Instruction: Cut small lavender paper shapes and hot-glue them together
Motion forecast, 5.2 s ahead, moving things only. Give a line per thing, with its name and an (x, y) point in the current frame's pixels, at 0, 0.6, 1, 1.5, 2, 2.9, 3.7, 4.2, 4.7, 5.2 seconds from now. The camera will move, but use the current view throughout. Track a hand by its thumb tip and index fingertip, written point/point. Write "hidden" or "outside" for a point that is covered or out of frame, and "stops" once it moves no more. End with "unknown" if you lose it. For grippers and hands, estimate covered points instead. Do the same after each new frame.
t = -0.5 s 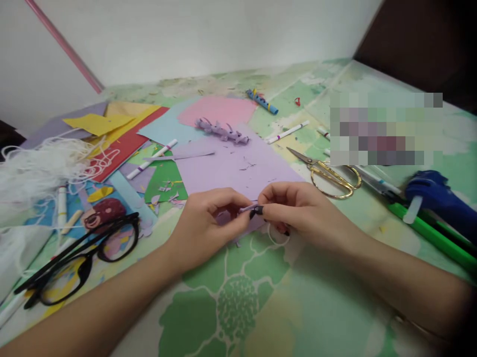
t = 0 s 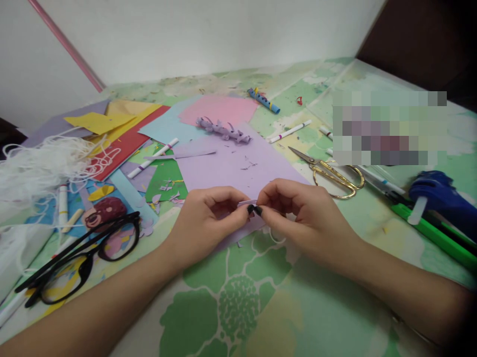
blue hot glue gun: (446, 203) (446, 203) (446, 203) (446, 203) (446, 203) (446, 203) (446, 203) (452, 206) outside (359, 226)
small lavender paper strip: (247, 204) (250, 211) (250, 215) (249, 216) (251, 216) (249, 213) (245, 204) (244, 206) (241, 207) (240, 204)
short white string: (276, 237) (287, 220) (288, 223) (286, 221) (286, 222) (277, 239) (279, 229) (277, 234) (268, 235) (270, 235)
left hand: (251, 209)/(256, 214) (255, 219)/(257, 221) (249, 220)/(254, 226) (245, 219)/(252, 227) (244, 219)/(251, 224) (255, 218)/(255, 217) (251, 213)/(249, 210) (248, 215)/(248, 211) (248, 219)/(249, 213) (248, 212)/(246, 211)
right hand: (264, 210)/(260, 215) (263, 217)/(259, 223) (262, 222)/(259, 233) (264, 224)/(259, 231) (265, 224)/(261, 230) (264, 216)/(261, 221) (474, 188)/outside (464, 219)/(467, 225) outside/(450, 242) (335, 251)/(318, 271)

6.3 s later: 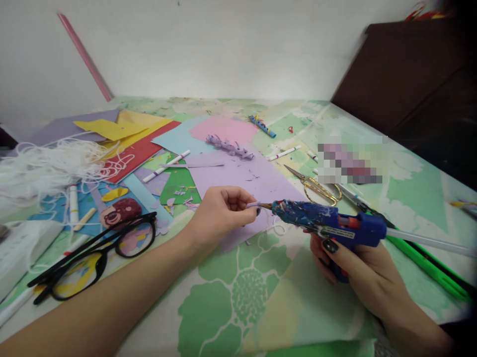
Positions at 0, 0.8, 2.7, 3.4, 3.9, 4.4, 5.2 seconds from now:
blue hot glue gun: (337, 225) (337, 225) hidden hidden hidden (447, 227) (447, 227)
small lavender paper strip: (253, 205) (252, 205) (261, 211) (267, 218) (271, 219) (268, 216) (269, 215)
short white string: (277, 228) (277, 229) (277, 227) (281, 228) (282, 228) (281, 227) (279, 216)
left hand: (262, 213)/(258, 211) (260, 213)/(257, 211) (262, 221)/(263, 219) (261, 221)/(267, 225) (264, 222)/(272, 228) (261, 220)/(272, 222) (264, 220)/(267, 224)

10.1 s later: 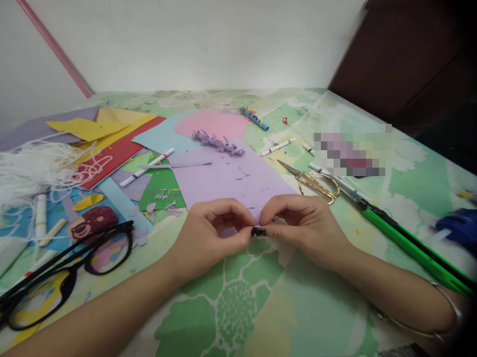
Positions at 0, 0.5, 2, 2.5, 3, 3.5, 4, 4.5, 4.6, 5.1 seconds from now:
small lavender paper strip: (258, 226) (258, 226) (261, 197) (260, 203) (259, 205) (259, 204) (259, 208) (254, 217) stops
short white string: hidden hidden (277, 218) (276, 222) (276, 223) (278, 223) (280, 224) (274, 229) (275, 229) (274, 225)
left hand: (255, 233)/(256, 231) (256, 231)/(256, 230) (235, 202)/(243, 202) (241, 212)/(243, 210) (248, 214)/(241, 199) (239, 216)/(236, 201) (240, 204)/(245, 201) (250, 221)/(253, 220) stops
right hand: (259, 231)/(263, 229) (258, 229)/(262, 228) (274, 196)/(274, 197) (276, 200)/(277, 201) (274, 200)/(277, 202) (273, 200)/(277, 202) (274, 203)/(273, 202) (265, 214)/(265, 216) (265, 213)/(265, 214) (268, 210)/(267, 211)

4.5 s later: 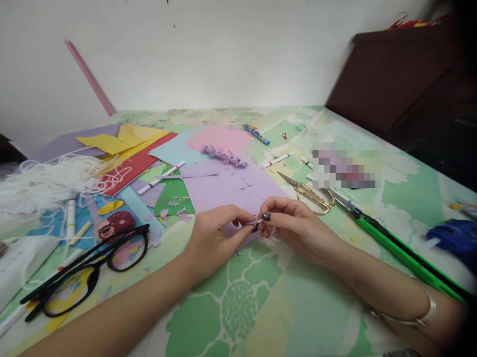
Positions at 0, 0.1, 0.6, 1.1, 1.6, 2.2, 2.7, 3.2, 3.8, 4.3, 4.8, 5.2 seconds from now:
small lavender paper strip: (255, 222) (255, 222) (256, 219) (253, 219) (250, 218) (254, 219) (255, 220) (254, 227) (254, 219) (244, 209) (235, 200) (245, 221)
short white string: (273, 233) (273, 233) (273, 230) (272, 224) (269, 230) (272, 229) (274, 231) (272, 236) (266, 220) (261, 206) (257, 189) (271, 212)
left hand: (252, 226)/(255, 225) (251, 224)/(255, 225) (250, 223)/(257, 224) (247, 222)/(256, 223) (245, 220)/(253, 221) (251, 225)/(258, 225) (252, 228)/(257, 226) (252, 228)/(258, 228) (248, 223)/(254, 222) (240, 212)/(245, 214) (231, 203)/(234, 204) (240, 218)/(243, 223)
right hand: (264, 219)/(264, 221) (265, 218)/(264, 219) (267, 216)/(266, 217) (273, 206)/(273, 209) (310, 174)/(313, 181) (262, 224)/(258, 225) (269, 222)/(263, 225) (278, 205)/(275, 208) (261, 223)/(256, 219) (276, 206)/(274, 204) (334, 162)/(327, 161) (332, 157)/(328, 162)

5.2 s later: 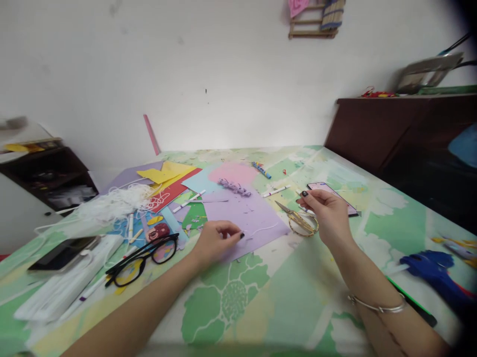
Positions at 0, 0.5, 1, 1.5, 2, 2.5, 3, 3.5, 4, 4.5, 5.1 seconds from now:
small lavender paper strip: (243, 234) (255, 268) hidden hidden hidden hidden hidden hidden hidden hidden hidden
short white string: (262, 229) (258, 254) (258, 224) (258, 222) (257, 223) (257, 222) (257, 224) (258, 224) (257, 223) (258, 224) hidden
small lavender paper scrap: hidden hidden hidden hidden hidden hidden hidden hidden (183, 225) (216, 228) (252, 232)
left hand: (240, 231)/(242, 236) (249, 271)/(252, 276) (206, 245)/(205, 260) (202, 265)/(209, 268) (176, 250)/(173, 255) (173, 219)/(170, 217) (179, 223)/(177, 224) (178, 228)/(177, 228) (181, 225)/(184, 221) (213, 228)/(218, 228) (253, 236)/(255, 234)
right hand: (301, 192)/(301, 195) (265, 248)/(260, 252) (272, 234)/(260, 234) (271, 233)/(262, 230) (270, 233)/(261, 230) (270, 232)/(262, 230) (270, 233)/(261, 231) (269, 233)/(261, 231) (269, 233)/(261, 231) (273, 226)/(262, 223) (254, 238)/(253, 241)

